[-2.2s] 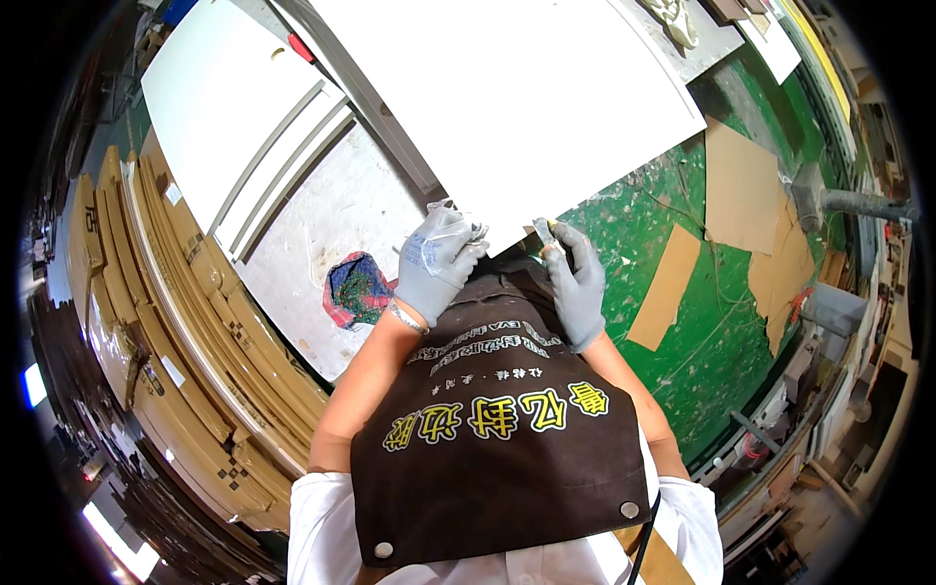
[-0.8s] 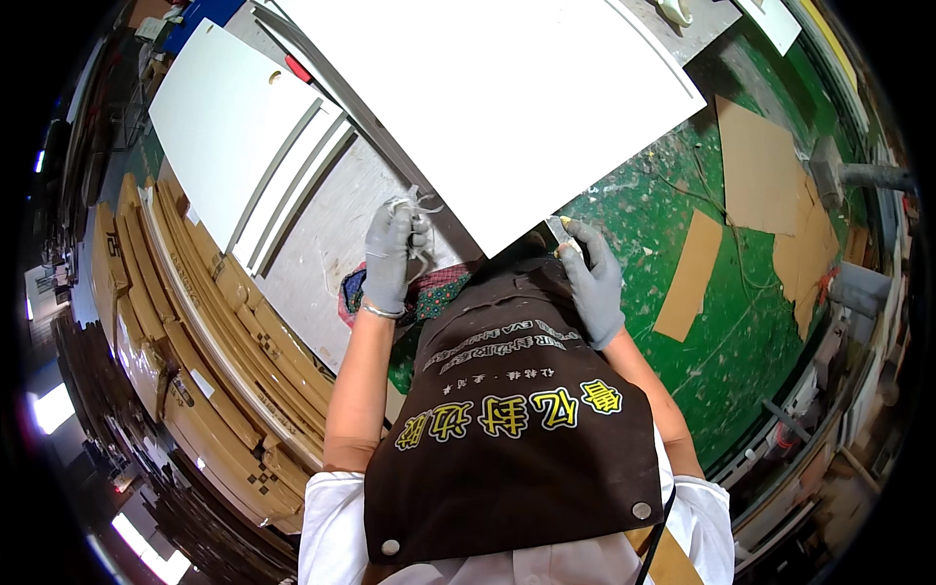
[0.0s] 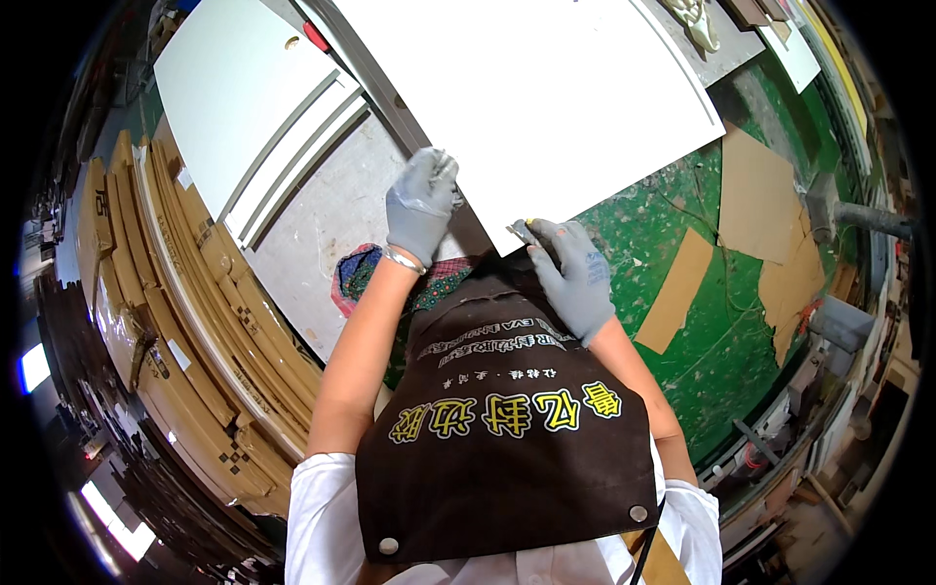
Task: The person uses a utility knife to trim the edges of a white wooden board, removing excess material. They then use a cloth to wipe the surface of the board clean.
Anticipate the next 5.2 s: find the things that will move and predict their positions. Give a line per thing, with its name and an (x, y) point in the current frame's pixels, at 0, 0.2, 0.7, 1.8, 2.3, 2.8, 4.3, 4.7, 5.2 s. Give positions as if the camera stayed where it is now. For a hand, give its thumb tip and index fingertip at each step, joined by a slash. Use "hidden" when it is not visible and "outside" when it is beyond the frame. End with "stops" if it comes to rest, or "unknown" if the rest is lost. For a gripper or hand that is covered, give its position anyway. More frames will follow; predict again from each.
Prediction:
large white framed board: (529, 80) (525, 84) (527, 87) (531, 91) (541, 80) (544, 75) stops
small utility knife blade: (522, 233) (515, 236) (512, 227) (546, 219) (554, 220) (552, 224) (548, 220) (556, 216) (556, 216)
bunch of white film strips: (443, 175) (430, 183) (433, 209) (466, 206) (431, 175) (432, 170) (436, 157) (441, 157) (485, 206)
left hand: (454, 169)/(445, 162) (433, 171)/(434, 161) (432, 201)/(437, 190) (492, 232)/(492, 219) (487, 220)/(485, 217) (481, 219)/(481, 215) (484, 222)/(488, 223) (488, 234)/(487, 228) (484, 219)/(487, 210)
right hand: (540, 248)/(538, 227) (531, 251)/(526, 229) (528, 241)/(523, 220) (559, 229)/(558, 209) (567, 235)/(567, 216) (564, 240)/(565, 220) (560, 237)/(562, 218) (568, 234)/(569, 214) (566, 232)/(570, 214)

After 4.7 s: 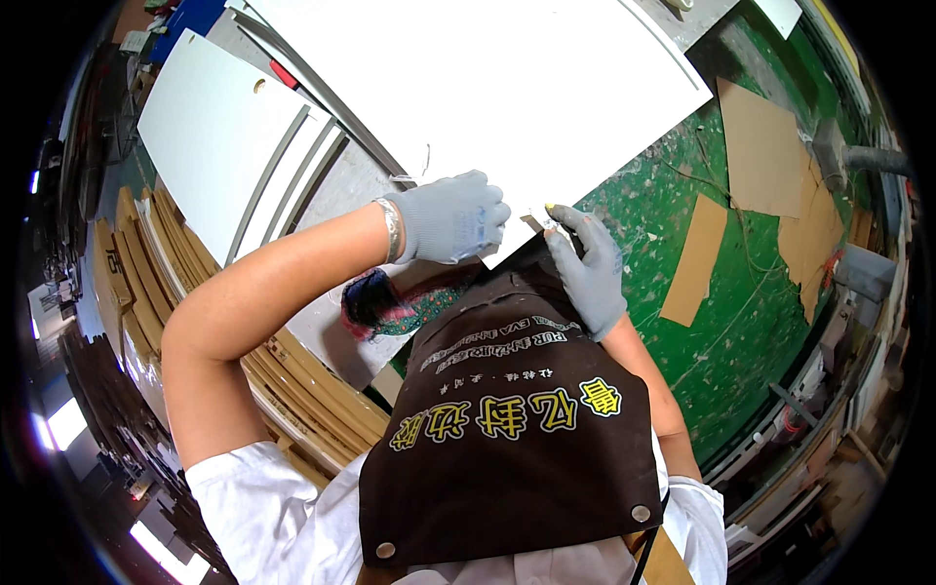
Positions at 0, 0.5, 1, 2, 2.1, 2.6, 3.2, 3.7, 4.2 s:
large white framed board: (505, 67) (506, 71) (503, 70) (462, 37) (454, 36) (447, 22) (432, 23) (495, 34) (452, 45)
small utility knife blade: (541, 216) (541, 216) (545, 216) (562, 208) (581, 206) (611, 210) hidden hidden hidden
bunch of white film strips: (417, 175) (468, 217) (440, 204) (184, 207) (175, 215) (100, 247) (213, 271) (358, 115) (373, 183)
left hand: (477, 244)/(475, 239) (470, 230)/(470, 221) (441, 218)/(441, 205) (147, 221)/(146, 215) (143, 231)/(141, 226) (85, 266)/(83, 251) (182, 262)/(197, 254) (390, 80)/(380, 118) (385, 144)/(402, 180)
right hand: (555, 233)/(555, 212) (553, 232)/(555, 212) (556, 233)/(557, 212) (570, 223)/(573, 203) (577, 220)/(590, 195) (629, 206)/(611, 205) (575, 184)/(573, 195) (689, 230)/(679, 234) (723, 139)/(718, 131)

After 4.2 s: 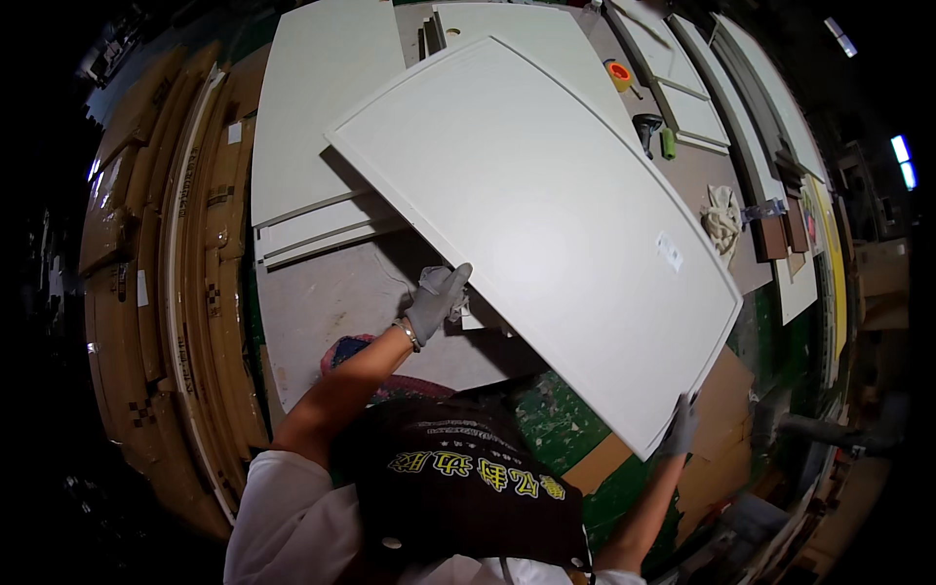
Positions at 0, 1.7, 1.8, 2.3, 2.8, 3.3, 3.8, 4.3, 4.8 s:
large white framed board: (553, 212) (517, 178) stops
bunch of white film strips: (436, 284) (421, 224) (421, 223) (384, 204) (324, 216) (235, 219) (149, 214) (300, 183) (299, 166)
left hand: (469, 265)/(456, 297) (460, 270)/(450, 246) (460, 269)/(452, 248) (406, 233)/(400, 230) (300, 197)/(314, 199) (210, 200)/(220, 206) (139, 204)/(147, 196) (358, 186)/(339, 175) (312, 163)/(311, 165)
right hand: (685, 393)/(683, 384) (524, 278)/(533, 259) (528, 280)/(536, 261) (529, 279)/(539, 263) (531, 282)/(541, 264) (536, 283)/(546, 264) (541, 280)/(551, 262) (538, 276)/(545, 262) (531, 272)/(538, 253)

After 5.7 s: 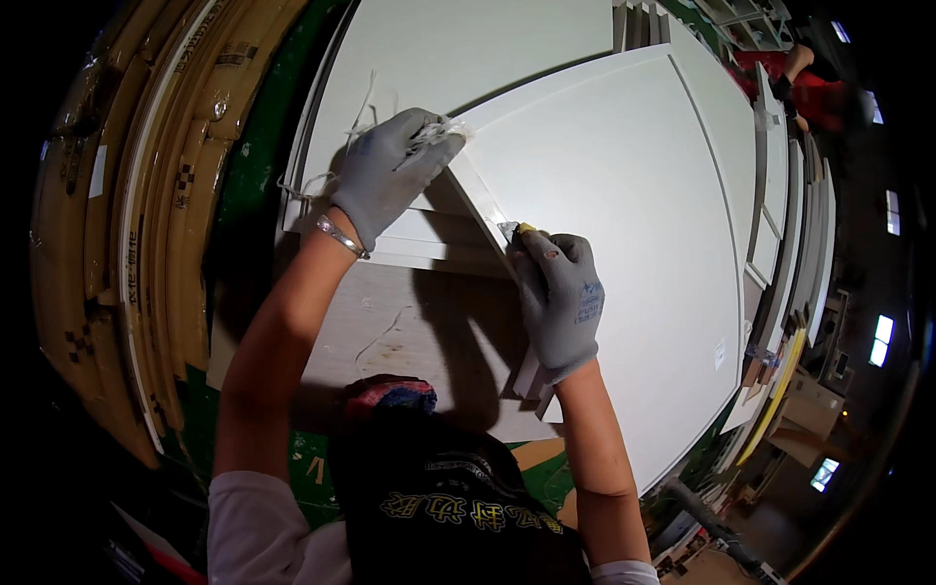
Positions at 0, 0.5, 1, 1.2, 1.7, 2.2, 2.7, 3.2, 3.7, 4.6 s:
large white framed board: (622, 227) (622, 227) (622, 227) (622, 227) (622, 227) (622, 227) (622, 227) (622, 227) (622, 227) (632, 249)
small utility knife blade: (509, 231) (510, 234) (509, 225) (514, 207) (565, 260) (563, 259) (565, 261) (547, 328) (530, 385) (542, 302)
bunch of white film strips: (431, 136) (434, 136) (432, 135) (435, 136) (429, 170) (372, 141) (327, 224) (263, 332) (267, 342) hidden
left hand: (461, 139)/(437, 140) (459, 139)/(441, 139) (457, 140)/(438, 140) (457, 143)/(439, 130) (475, 231)/(481, 211) (366, 119)/(380, 124) (286, 222)/(313, 213) (258, 363)/(262, 354) (230, 371)/(226, 372) (464, 144)/(453, 100)
right hand: (522, 255)/(526, 232) (523, 257)/(529, 235) (520, 247)/(529, 223) (531, 232)/(539, 207) (570, 282)/(581, 258) (568, 280)/(579, 257) (571, 282)/(583, 256) (528, 340)/(538, 313) (517, 395)/(522, 375) (554, 328)/(567, 301)

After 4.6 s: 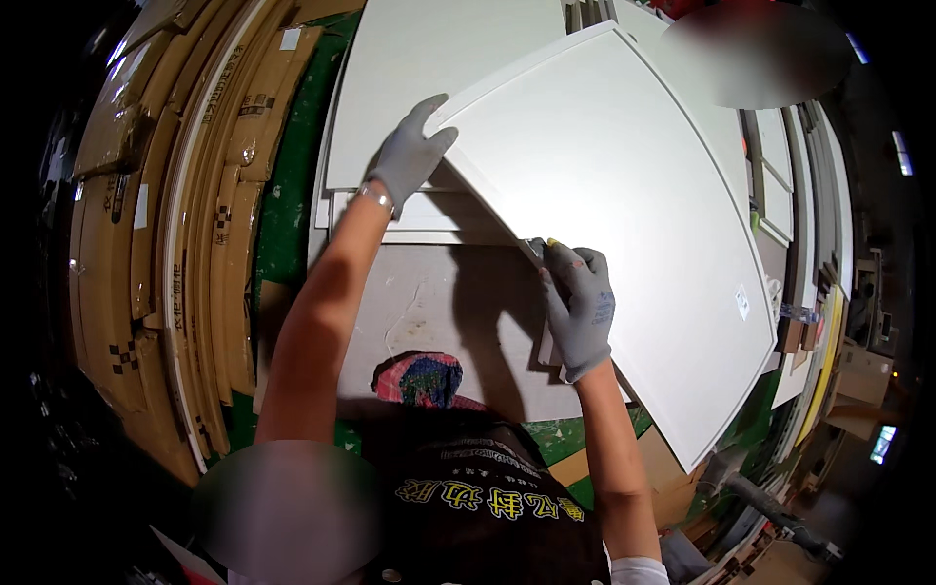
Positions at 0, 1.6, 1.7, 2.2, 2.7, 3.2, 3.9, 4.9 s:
large white framed board: (629, 212) (574, 178) (572, 176) (573, 167) stops
small utility knife blade: (535, 249) (449, 156) (448, 155) (494, 115) (489, 113) (506, 202) (517, 257) (512, 249)
left hand: (451, 135)/(439, 106) (410, 180)/(423, 169) (412, 181)/(423, 168) (419, 164)/(422, 157) (393, 183)/(399, 178) (376, 208)/(387, 196) (447, 224)/(444, 204) (449, 220)/(447, 198)
right hand: (551, 272)/(557, 244) (470, 164)/(464, 149) (469, 165)/(462, 150) (510, 126)/(508, 114) (503, 123)/(505, 112) (524, 217)/(519, 198) (535, 267)/(530, 247) (534, 260)/(529, 247)

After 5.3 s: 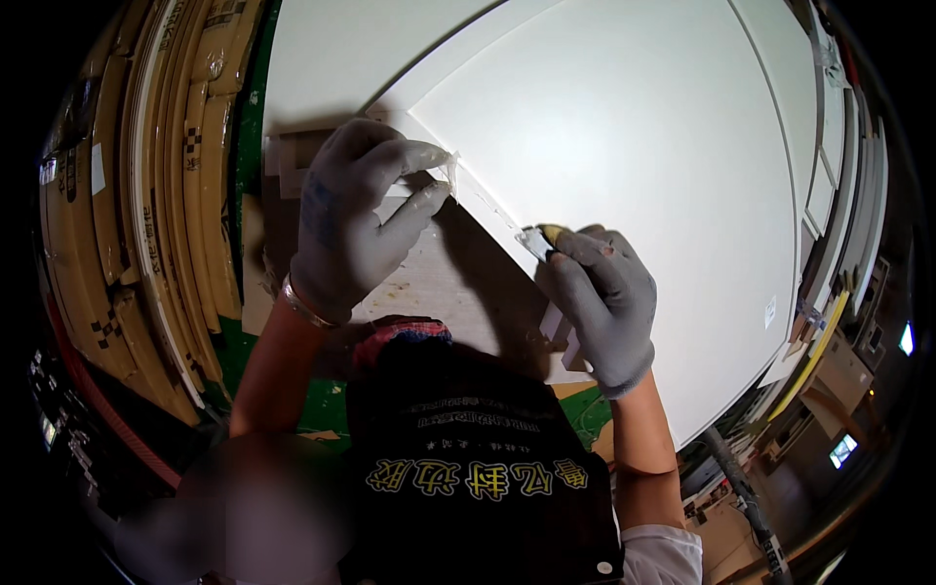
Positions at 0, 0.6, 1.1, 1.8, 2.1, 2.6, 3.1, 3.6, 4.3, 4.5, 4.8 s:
small utility knife blade: (535, 243) (536, 243) (527, 233) (521, 222) (529, 226) (568, 201) (551, 210) (555, 210) (467, 182) (467, 181) (473, 187)
left hand: (438, 184)/(437, 156) (438, 183)/(438, 152) (435, 185)/(438, 155) (436, 186)/(442, 151) (439, 193)/(442, 155) (482, 200)/(480, 198) (300, 136)/(306, 127) (424, 177)/(424, 161) (324, 151)/(333, 133) (313, 159)/(326, 146) (311, 162)/(322, 145)
right hand: (562, 261)/(558, 242) (561, 258)/(559, 235) (556, 251)/(553, 230) (556, 245)/(551, 225) (560, 241)/(554, 219) (592, 224)/(586, 206) (573, 234)/(573, 211) (574, 239)/(572, 220) (503, 202)/(497, 176) (508, 201)/(500, 179) (508, 203)/(499, 187)

